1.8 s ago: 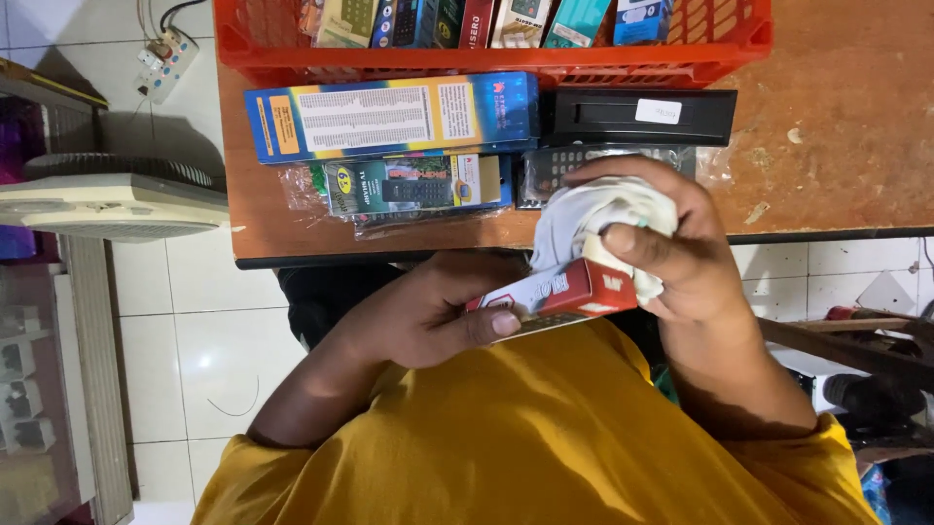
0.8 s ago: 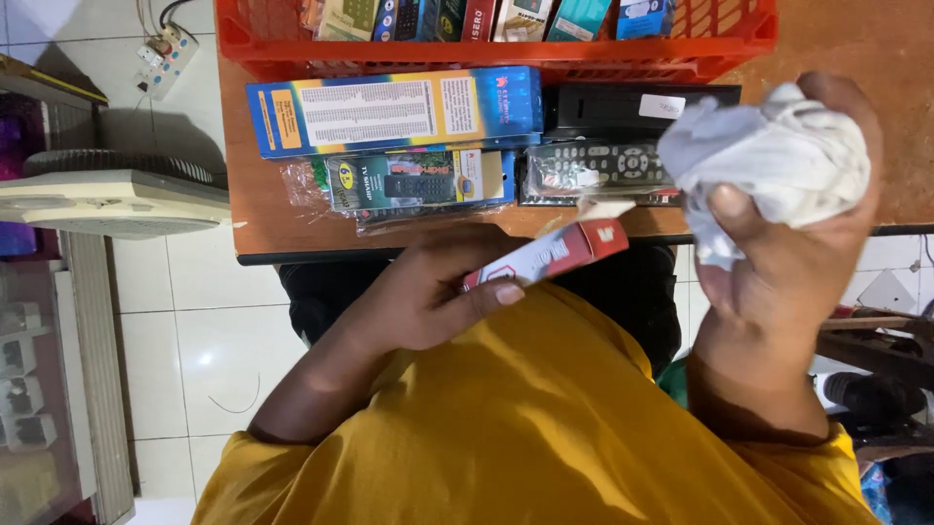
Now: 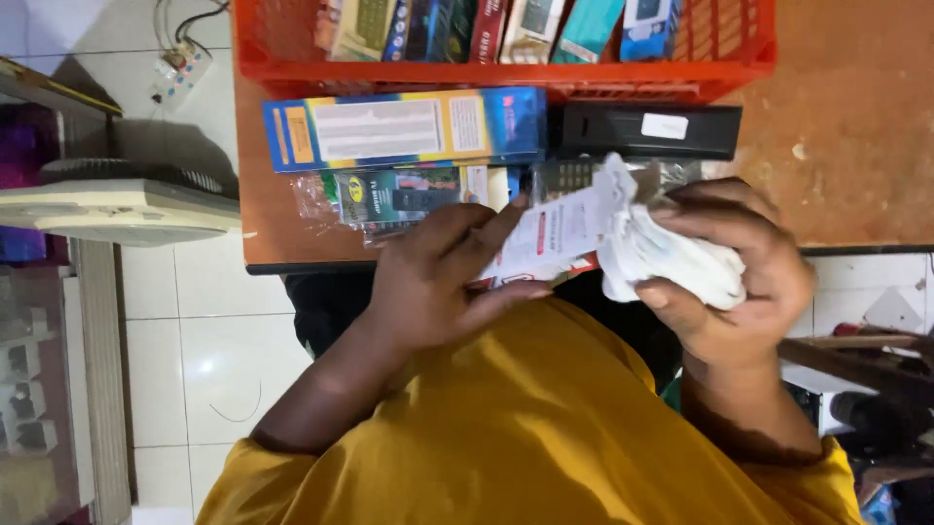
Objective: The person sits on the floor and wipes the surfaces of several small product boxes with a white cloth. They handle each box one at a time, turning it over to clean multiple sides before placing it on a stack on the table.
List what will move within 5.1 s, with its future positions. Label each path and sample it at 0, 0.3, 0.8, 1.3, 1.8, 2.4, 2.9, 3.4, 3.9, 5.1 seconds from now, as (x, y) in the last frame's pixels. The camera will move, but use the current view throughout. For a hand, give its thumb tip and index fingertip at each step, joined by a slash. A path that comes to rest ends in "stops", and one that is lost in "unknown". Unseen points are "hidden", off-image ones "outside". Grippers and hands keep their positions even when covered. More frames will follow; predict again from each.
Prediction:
white cloth: (664, 248) (659, 218) (694, 274) (680, 247) (662, 252) (683, 345) (691, 269) (591, 250) (539, 316) (625, 259)
red and white remote box: (547, 241) (547, 234) (541, 200) (519, 201) (561, 238) (550, 210) (562, 214) (532, 217) (504, 212) (560, 243)
left hand: (545, 295)/(520, 203) (535, 283)/(518, 201) (526, 257)/(506, 172) (469, 216)/(513, 244) (525, 258)/(542, 209) (517, 238)/(531, 193) (524, 236)/(550, 251) (495, 237)/(495, 280) (477, 231)/(468, 281) (536, 254)/(545, 204)
right hand: (644, 283)/(676, 218) (643, 240)/(670, 186) (709, 312)/(710, 250) (677, 286)/(722, 213) (628, 284)/(692, 231) (664, 408)/(705, 299) (722, 268)/(728, 245) (570, 296)/(607, 227) (543, 326)/(547, 290) (638, 259)/(656, 200)

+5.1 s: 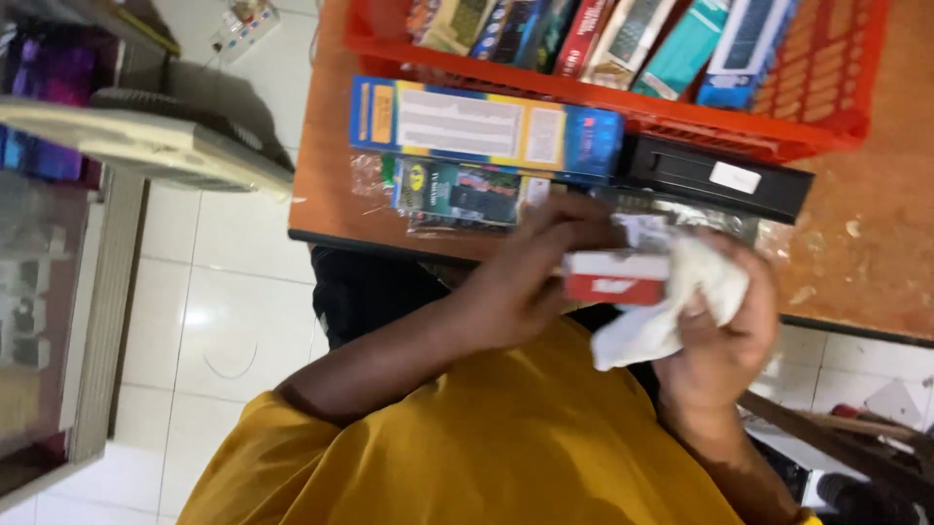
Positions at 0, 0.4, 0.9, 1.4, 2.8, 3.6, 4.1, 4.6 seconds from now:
white cloth: (679, 299) (686, 261) (570, 392) (707, 242) (662, 287) (609, 291) (619, 292) (656, 269)
red and white remote box: (620, 270) (586, 291) (584, 287) (595, 285) (610, 257) (608, 240) (602, 227) (591, 247)
left hand: (593, 276)/(612, 229) (572, 319)/(600, 278) (568, 299)/(586, 272) (571, 323)/(602, 278) (579, 301)/(569, 236) (568, 271)/(553, 205) (563, 270)/(549, 204) (562, 291)/(546, 218)
right hand: (695, 301)/(720, 246) (669, 284)/(700, 250) (622, 419)/(609, 337) (760, 223)/(712, 197) (651, 297)/(674, 271) (671, 247)/(715, 233) (629, 280)/(654, 254) (648, 298)/(680, 258)

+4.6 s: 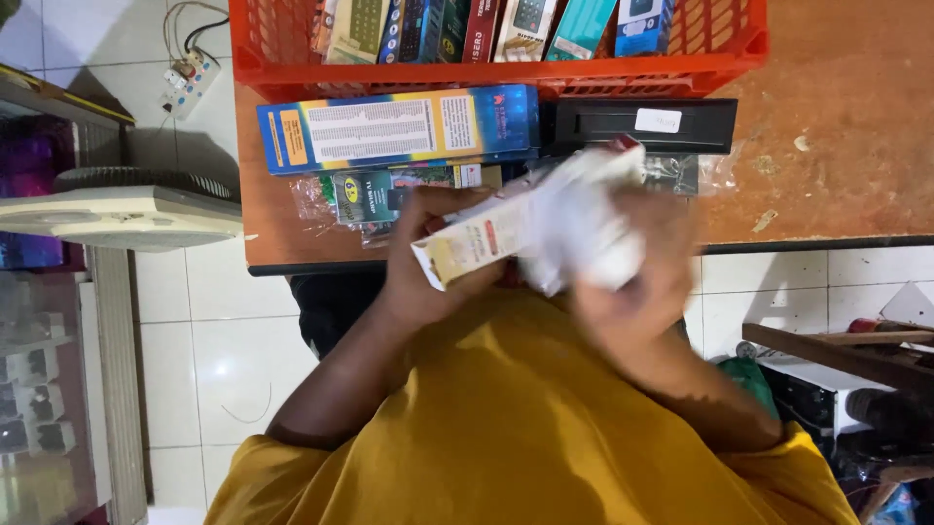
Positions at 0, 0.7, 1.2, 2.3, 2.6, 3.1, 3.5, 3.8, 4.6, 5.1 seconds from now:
white cloth: (584, 226) (637, 174) (680, 238) (660, 232) (686, 217) (647, 196) (574, 229) (677, 180) (647, 242) (631, 254)
red and white remote box: (522, 219) (513, 197) (524, 223) (542, 237) (536, 189) (549, 214) (537, 222) (501, 211) (410, 192) (420, 188)
left hand: (504, 267)/(474, 200) (497, 241)/(461, 182) (503, 268)/(457, 206) (495, 267)/(473, 225) (484, 234)/(448, 232) (517, 251)/(476, 247) (511, 245)/(473, 243) (450, 240)/(419, 229) (356, 205)/(334, 200) (371, 204)/(312, 184)
right hand: (581, 256)/(605, 210) (601, 206)/(651, 172) (661, 258)/(720, 204) (646, 211)/(666, 200) (695, 242)/(734, 178) (631, 206)/(671, 181) (587, 233)/(618, 201) (666, 172)/(716, 155) (634, 250)/(684, 211) (614, 262)/(661, 219)

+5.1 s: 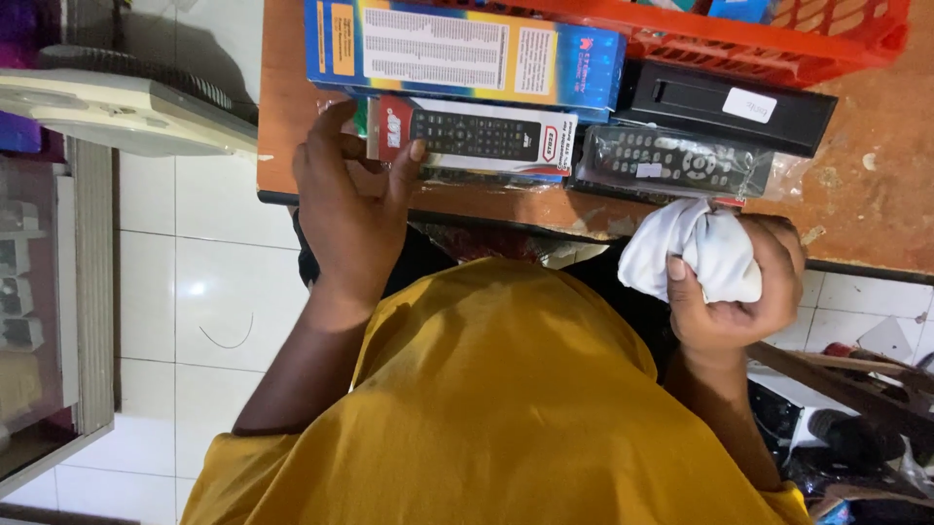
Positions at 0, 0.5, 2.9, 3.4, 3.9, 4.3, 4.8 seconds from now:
white cloth: (690, 251) (690, 253) (668, 271) (663, 264) (737, 254) (672, 265) (633, 278)
teal and white remote box: outside outside outside outside outside (454, 2) (519, 117)
left hand: (414, 145)/(352, 110) (459, 160)/(469, 154) unknown
right hand: (670, 257)/(733, 219) (667, 262)/(735, 224) (654, 278)/(696, 251) (648, 272)/(693, 240) (718, 261)/(806, 221) (657, 268)/(749, 189) (626, 279)/(647, 208)

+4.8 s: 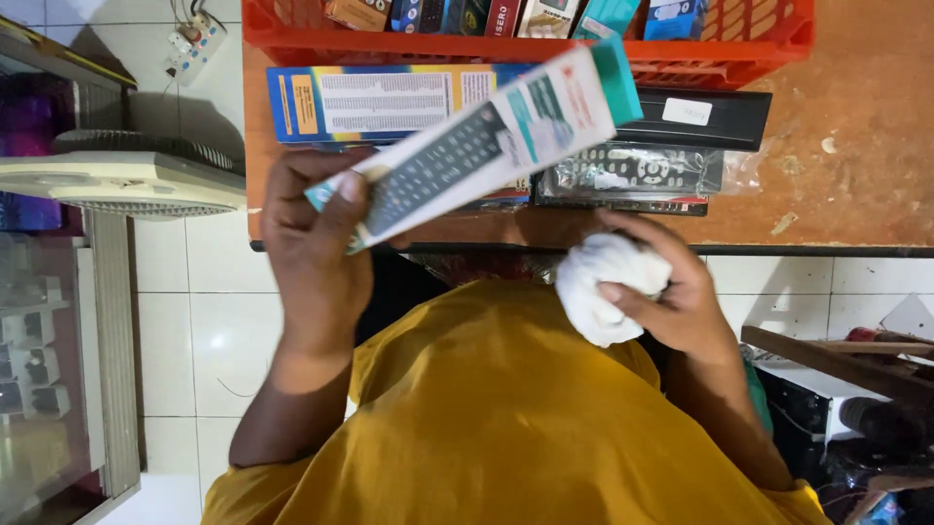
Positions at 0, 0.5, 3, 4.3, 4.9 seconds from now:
white cloth: (610, 284) (703, 214) (737, 145) (790, 178) (615, 182)
teal and white remote box: (474, 149) (588, 188) (589, 178) (634, 188) (637, 205)
left hand: (363, 176)/(353, 167) (509, 268)/(478, 229) (533, 300)/(538, 207) (532, 307)/(560, 210) (580, 317)/(546, 216)
right hand: (603, 286)/(614, 216) (697, 228)/(735, 146) (677, 188)/(748, 110) (751, 183)/(855, 161) (671, 212)/(707, 169)

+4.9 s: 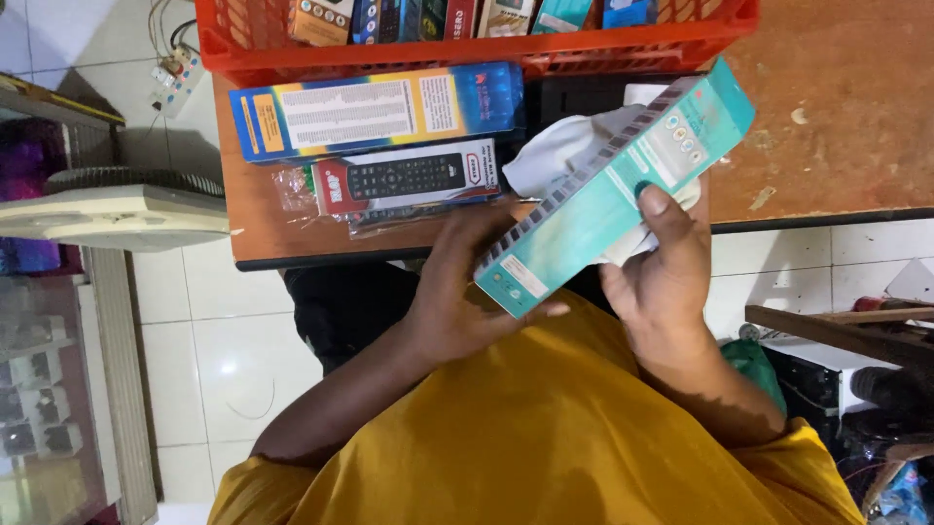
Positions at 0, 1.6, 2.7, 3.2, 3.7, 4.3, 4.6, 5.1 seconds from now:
white cloth: (584, 168) (649, 109) (627, 266) (600, 340) (699, 269) (551, 313) (622, 231) (517, 303)
teal and white remote box: (616, 190) (554, 189) (573, 222) (596, 265) (598, 276) (572, 219) (572, 219) (567, 202)
left hand: (561, 304)/(517, 207) (517, 273)/(500, 210) (533, 322)/(505, 267) (548, 361)/(533, 311) (542, 339)/(530, 320) (532, 324)/(515, 266) (538, 318)/(519, 266) (518, 314)/(498, 261)
right hand: (641, 191)/(674, 145) (625, 202)/(633, 173) (659, 255)/(668, 240) (570, 375)/(614, 311) (716, 280)/(729, 244) (582, 327)/(603, 276) (633, 252)/(657, 219) (569, 260)/(623, 224)

